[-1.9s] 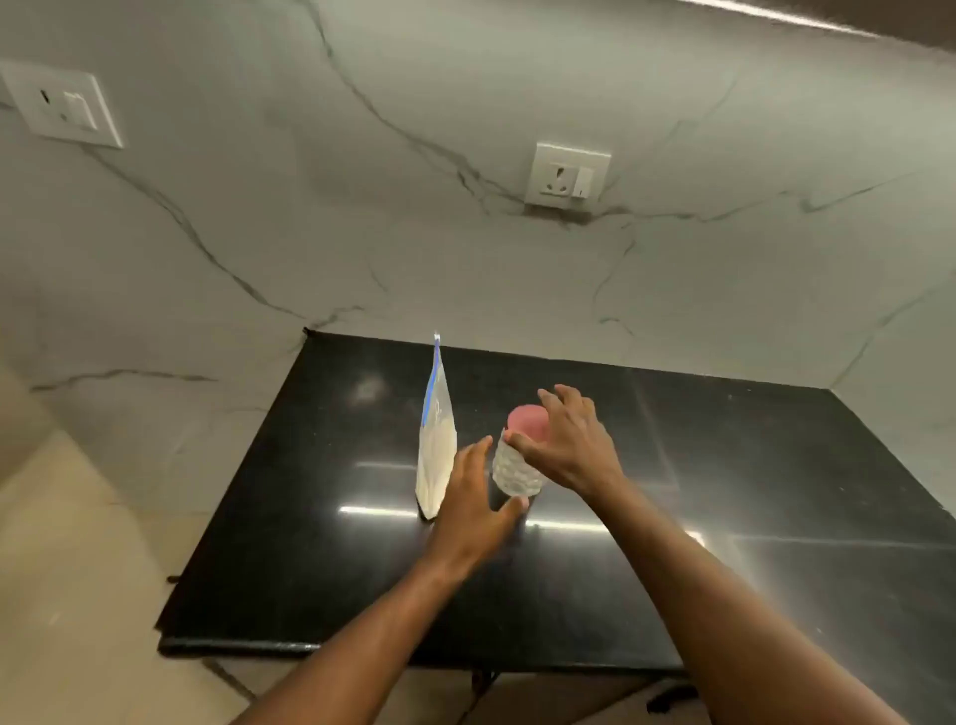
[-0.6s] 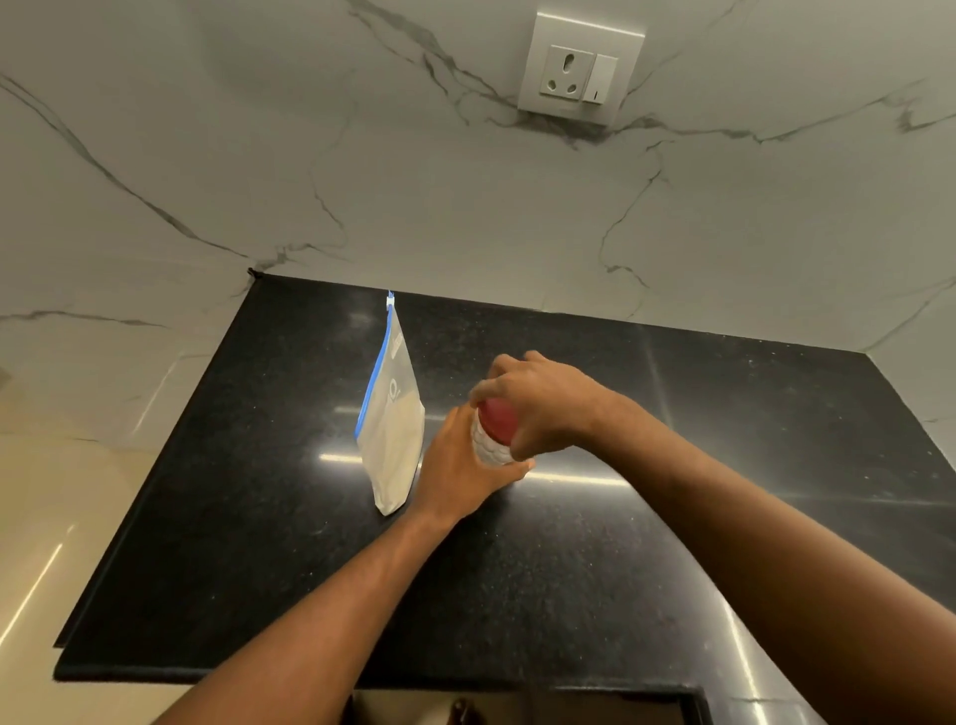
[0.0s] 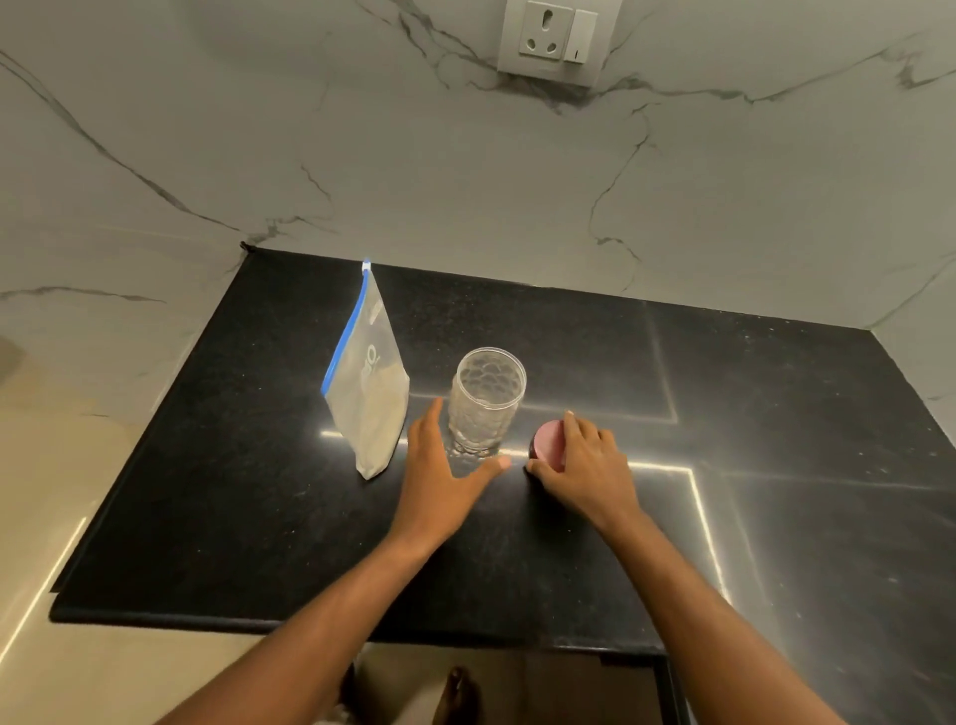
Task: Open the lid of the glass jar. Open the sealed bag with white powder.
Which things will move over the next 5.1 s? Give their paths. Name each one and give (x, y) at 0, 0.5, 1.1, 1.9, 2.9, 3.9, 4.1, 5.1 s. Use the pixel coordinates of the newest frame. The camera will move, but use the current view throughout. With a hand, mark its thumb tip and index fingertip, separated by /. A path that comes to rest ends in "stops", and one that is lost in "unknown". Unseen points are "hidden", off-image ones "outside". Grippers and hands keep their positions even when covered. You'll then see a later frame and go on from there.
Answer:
clear bag with blue zipper: (366, 378) (366, 378) (388, 374) (392, 374) (362, 373) (355, 425) (353, 431) (354, 391)
left hand: (510, 461)/(439, 397) (351, 449)/(317, 437) (350, 263)/(373, 255) (358, 269)/(370, 268) (355, 316)/(359, 323) (345, 338)/(352, 355) (329, 369)/(339, 363) (305, 326)/(283, 322)
right hand: (528, 461)/(570, 412) (349, 383)/(333, 358) (355, 276)/(364, 287) (383, 301)/(391, 311) (353, 346)/(345, 355) (348, 391)/(328, 365) (350, 397)/(336, 376) (346, 363)/(355, 356)

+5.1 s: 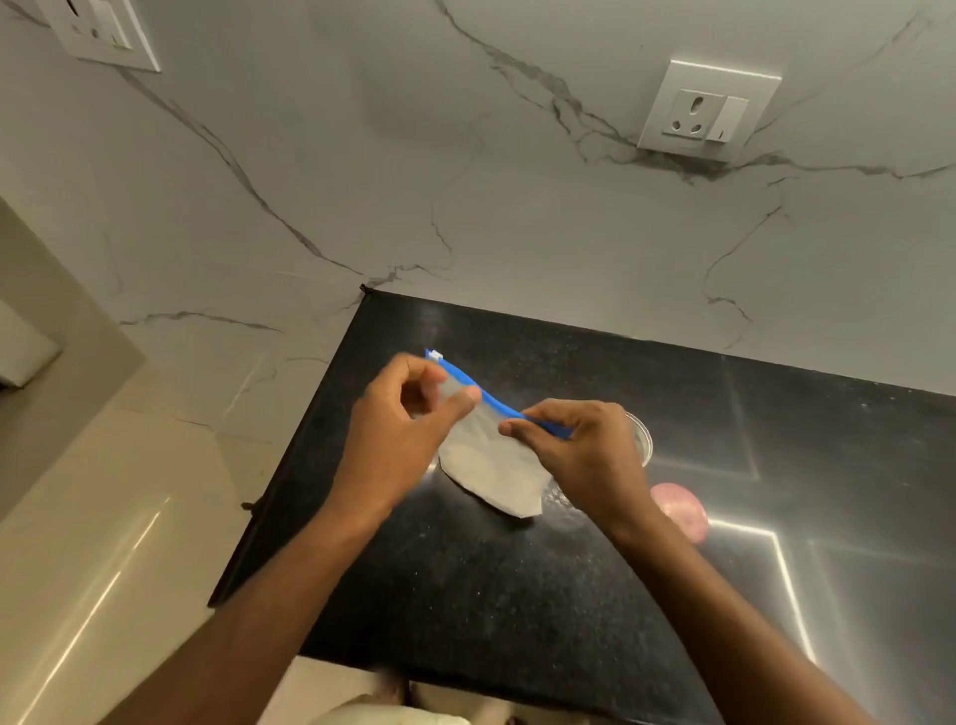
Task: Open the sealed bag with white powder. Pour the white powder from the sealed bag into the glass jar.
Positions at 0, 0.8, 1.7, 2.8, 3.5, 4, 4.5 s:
clear bag with blue zipper: (491, 445) (485, 449) (496, 454) (732, 425) (784, 431) (785, 412) (771, 428)
left hand: (471, 389)/(448, 382) (484, 431)/(496, 429) (443, 388)/(458, 390) (733, 338)/(728, 298) (833, 343)/(820, 342) (840, 331)/(834, 329) (699, 360)/(703, 366)
right hand: (506, 427)/(508, 418) (501, 442)/(492, 453) (539, 429)/(543, 440) (822, 396)/(804, 408) (839, 437)/(814, 420) (862, 465)/(841, 458) (899, 417)/(889, 416)

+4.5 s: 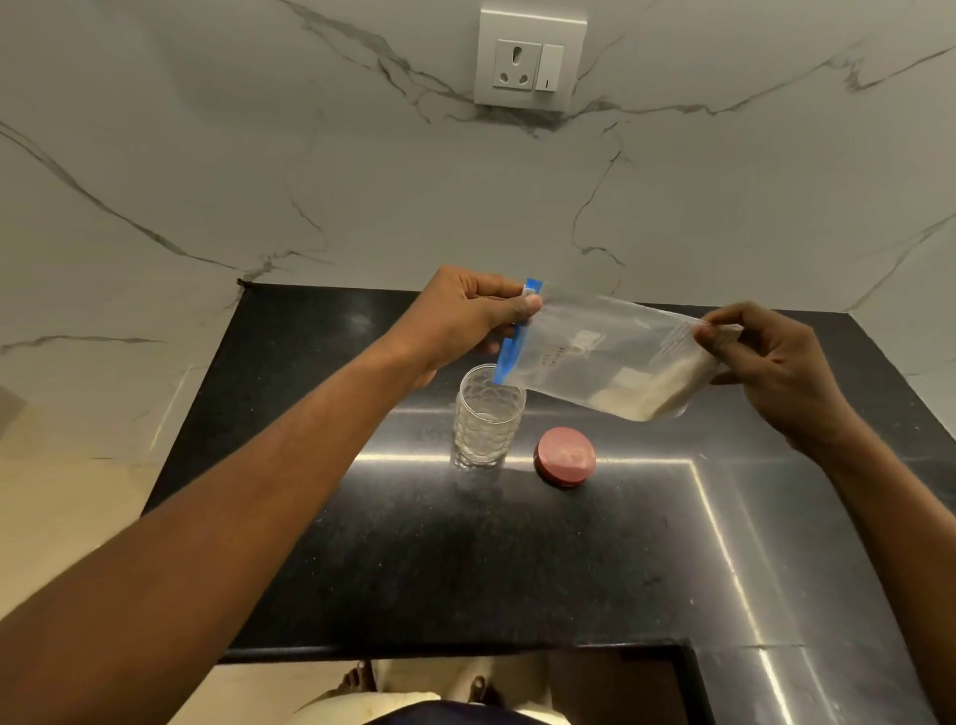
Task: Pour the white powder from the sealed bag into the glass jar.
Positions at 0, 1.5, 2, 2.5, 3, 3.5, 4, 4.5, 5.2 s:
clear bag with blue zipper: (605, 356) (578, 330) (564, 336) (560, 346) (551, 338) (545, 345) (544, 351) (548, 350) (538, 356)
left hand: (532, 302)/(537, 307) (460, 307)/(465, 315) (447, 320)/(453, 328) (444, 321)/(451, 328) (440, 321)/(449, 329) (436, 325)/(443, 335) (437, 323)/(444, 336) (439, 326)/(445, 337) (443, 342)/(431, 319)
right hand: (706, 328)/(699, 328) (643, 270)/(631, 259) (615, 268)/(600, 262) (605, 278)/(588, 268) (592, 262)/(572, 249) (575, 275)/(562, 263) (568, 277)/(553, 270) (574, 275)/(557, 270) (574, 294)/(560, 293)

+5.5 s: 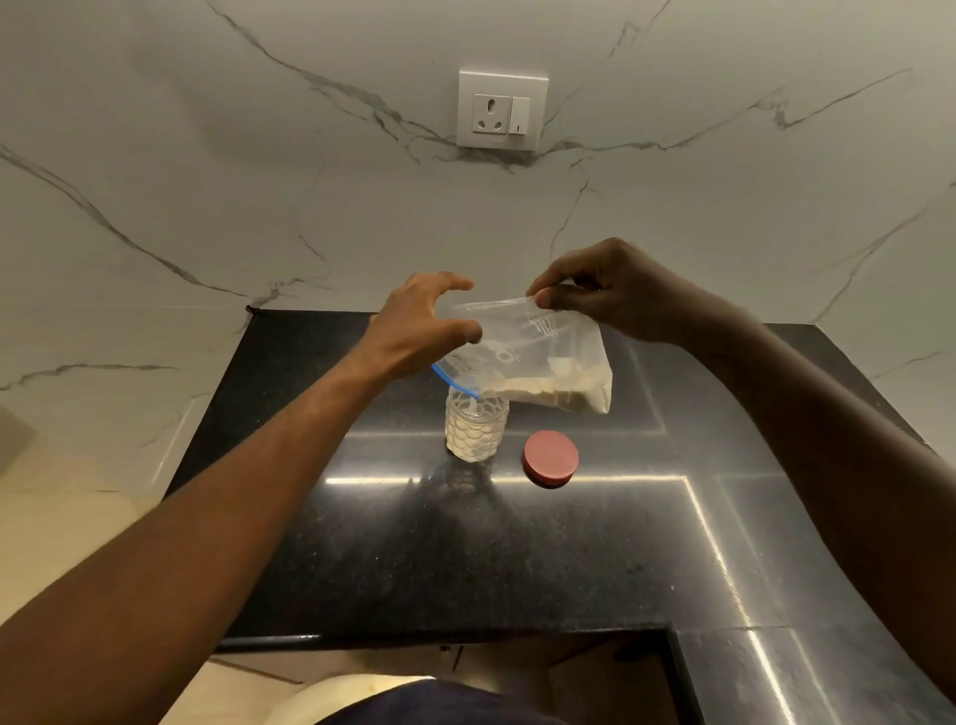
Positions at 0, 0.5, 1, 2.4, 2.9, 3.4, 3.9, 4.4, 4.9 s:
clear bag with blue zipper: (523, 353) (526, 360) (525, 360) (509, 337) (503, 326) (494, 322) (478, 320) (487, 321) (486, 324)
left hand: (480, 331)/(473, 281) (544, 322)/(538, 328) (553, 321)/(541, 331) (428, 357)/(431, 351) (424, 360)/(427, 352) (421, 363)/(424, 355) (415, 370)/(418, 361) stops
right hand: (542, 301)/(531, 303) (546, 305)/(546, 293) (559, 402)/(583, 376) (582, 309)/(577, 334) (571, 288)/(573, 315) (556, 278)/(557, 306) (523, 274)/(525, 303) (526, 342)/(544, 298) (581, 319)/(585, 300)

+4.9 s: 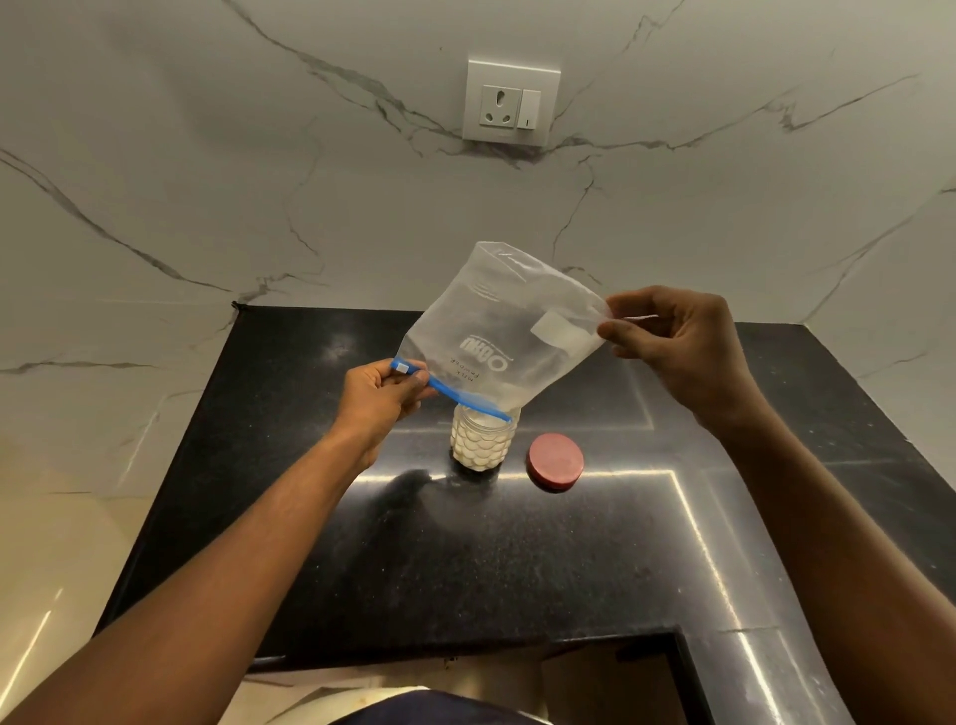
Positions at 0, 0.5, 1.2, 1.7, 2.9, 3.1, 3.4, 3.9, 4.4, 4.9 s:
clear bag with blue zipper: (500, 329) (504, 322) (500, 338) (500, 340) (494, 350) (498, 339) (505, 332) (513, 337) (550, 315) (480, 319)
left hand: (421, 377)/(426, 368) (421, 378)/(426, 367) (423, 375)/(426, 365) (423, 374)/(427, 362) (431, 379)/(433, 365) (424, 378)/(428, 367) (426, 369)/(428, 358) (443, 362)/(447, 348) (451, 313)/(454, 309) (497, 250)/(504, 255)
right hand: (604, 327)/(606, 307) (590, 341)/(599, 299) (594, 330)/(594, 318) (576, 339)/(593, 322) (557, 344)/(558, 353) (571, 334)/(583, 359) (580, 325)/(590, 349) (589, 325)/(583, 332) (630, 323)/(611, 325) (610, 322)/(618, 290)

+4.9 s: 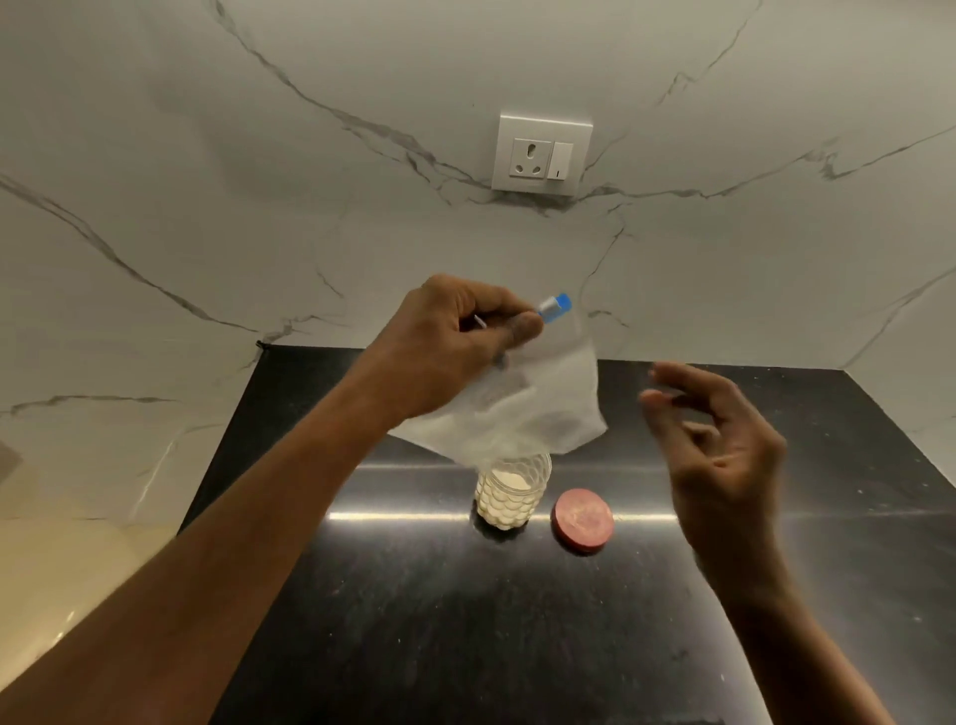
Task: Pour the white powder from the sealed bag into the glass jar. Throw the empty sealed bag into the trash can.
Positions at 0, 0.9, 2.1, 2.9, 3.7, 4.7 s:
clear bag with blue zipper: (512, 392) (473, 478) (443, 450) (427, 519) (271, 548) (106, 508)
left hand: (531, 321)/(539, 325) (446, 409)/(457, 404) (388, 488)/(398, 441) (414, 524)/(364, 477) (278, 539)/(278, 531) (102, 525)/(109, 526)
right hand: (653, 399)/(661, 363) (548, 384)/(533, 390) (505, 474)/(490, 444) (508, 489)/(474, 474) (269, 591)/(266, 506) (114, 512)/(129, 498)

